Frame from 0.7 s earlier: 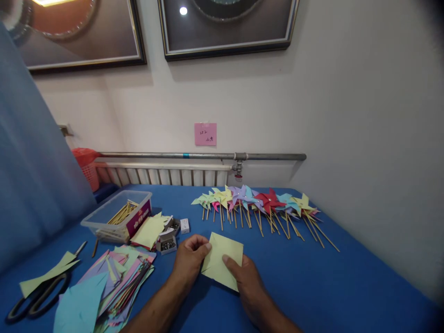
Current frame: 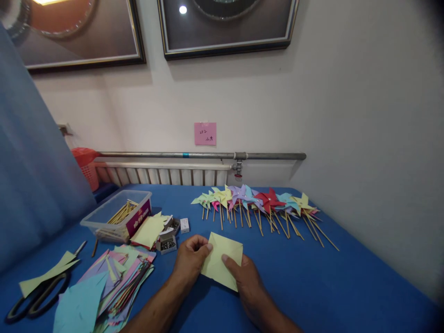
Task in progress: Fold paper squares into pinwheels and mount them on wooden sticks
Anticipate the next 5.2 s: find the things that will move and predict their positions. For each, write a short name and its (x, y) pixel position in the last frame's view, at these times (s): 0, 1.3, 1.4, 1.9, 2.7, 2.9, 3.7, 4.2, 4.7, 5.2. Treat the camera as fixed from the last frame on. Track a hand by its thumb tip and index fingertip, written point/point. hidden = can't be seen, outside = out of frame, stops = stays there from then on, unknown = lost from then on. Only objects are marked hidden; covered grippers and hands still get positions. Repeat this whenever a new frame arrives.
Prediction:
left hand: (217, 243)/(208, 249) (215, 242)/(208, 248) (214, 242)/(208, 248) (214, 244)/(209, 249) (212, 252)/(216, 259) (211, 252)/(218, 259) (213, 252)/(216, 262) (213, 252)/(216, 262) (210, 246)/(214, 254) (222, 253)/(213, 259)

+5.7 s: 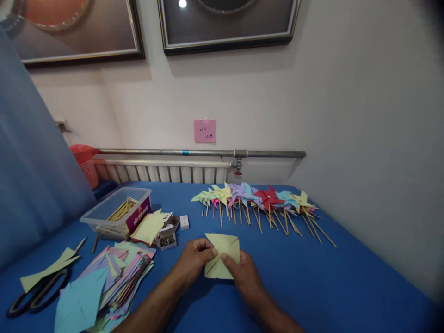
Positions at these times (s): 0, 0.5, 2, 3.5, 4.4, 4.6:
left hand: (222, 250)/(213, 255) (220, 255)/(221, 253) (218, 243)/(217, 241) (215, 237)/(210, 246) (213, 246)/(215, 251) (215, 252)/(222, 257)
right hand: (217, 252)/(215, 250) (215, 255)/(212, 251) (218, 248)/(213, 242) (222, 243)/(217, 241) (217, 249)/(215, 248) (218, 249)/(215, 250)

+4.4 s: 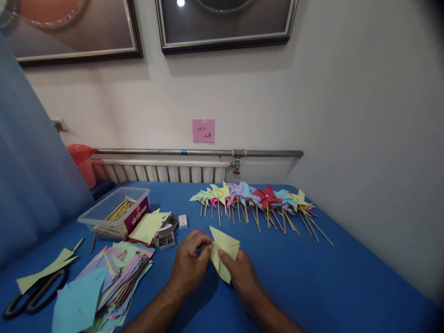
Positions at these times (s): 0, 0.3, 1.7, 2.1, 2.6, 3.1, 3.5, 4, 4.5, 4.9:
pale yellow pinwheel paper: (223, 251) (223, 252) (224, 256) (224, 256) (223, 254) (222, 253) (221, 253) (220, 254) (214, 263) (214, 264)
left hand: (211, 245)/(214, 250) (213, 250)/(220, 256) (209, 254)/(217, 259) (208, 255)/(215, 260) (210, 254)/(216, 258) (219, 248)/(211, 256) (219, 250)/(210, 257) (219, 253)/(211, 257) (211, 251)/(209, 246) (211, 267)/(211, 259)
right hand: (216, 248)/(213, 247) (216, 248)/(214, 249) (215, 250)/(215, 255) (220, 243)/(214, 253) (215, 249)/(213, 250) (215, 249)/(215, 251) (215, 251)/(213, 251) (213, 253)/(211, 251) (211, 262)/(207, 262) (210, 266)/(205, 263)

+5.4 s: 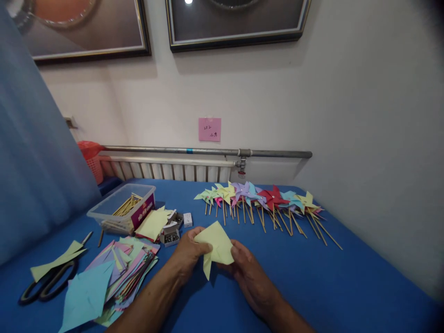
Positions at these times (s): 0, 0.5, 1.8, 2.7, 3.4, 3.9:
pale yellow pinwheel paper: (214, 246) (221, 245) (222, 245) (228, 251) stops
left hand: (214, 247)/(209, 238) (222, 247)/(216, 239) (225, 247)/(217, 240) (216, 242)/(217, 248) (217, 246)/(222, 252) (218, 245)/(222, 250)
right hand: (230, 245)/(217, 244) (219, 248)/(217, 238) (220, 245)/(219, 234) (221, 248)/(217, 242) (221, 250)/(220, 249) (221, 251)/(222, 254)

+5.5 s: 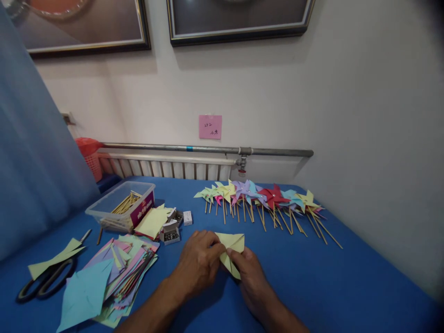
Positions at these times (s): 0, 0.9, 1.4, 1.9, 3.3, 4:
pale yellow pinwheel paper: (229, 252) (222, 253) (223, 252) (221, 256) (223, 248) (224, 249)
left hand: (216, 251)/(224, 255) (226, 256)/(220, 244) (225, 254)/(220, 242) (220, 253)/(218, 243) (224, 247)/(218, 240) (224, 248)/(218, 242)
right hand: (223, 244)/(219, 241) (218, 251)/(216, 244) (220, 250)/(217, 243) (219, 255)/(213, 248) (221, 246)/(223, 245) (220, 247)/(222, 248)

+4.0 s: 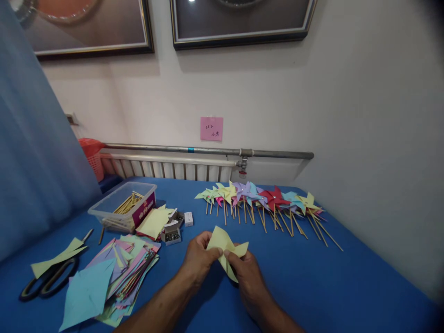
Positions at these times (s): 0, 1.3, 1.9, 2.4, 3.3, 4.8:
left hand: (225, 249)/(219, 243) (216, 252)/(223, 260) (219, 252)/(222, 260) (217, 249)/(219, 258) (215, 253)/(224, 259) (170, 232)/(172, 236)

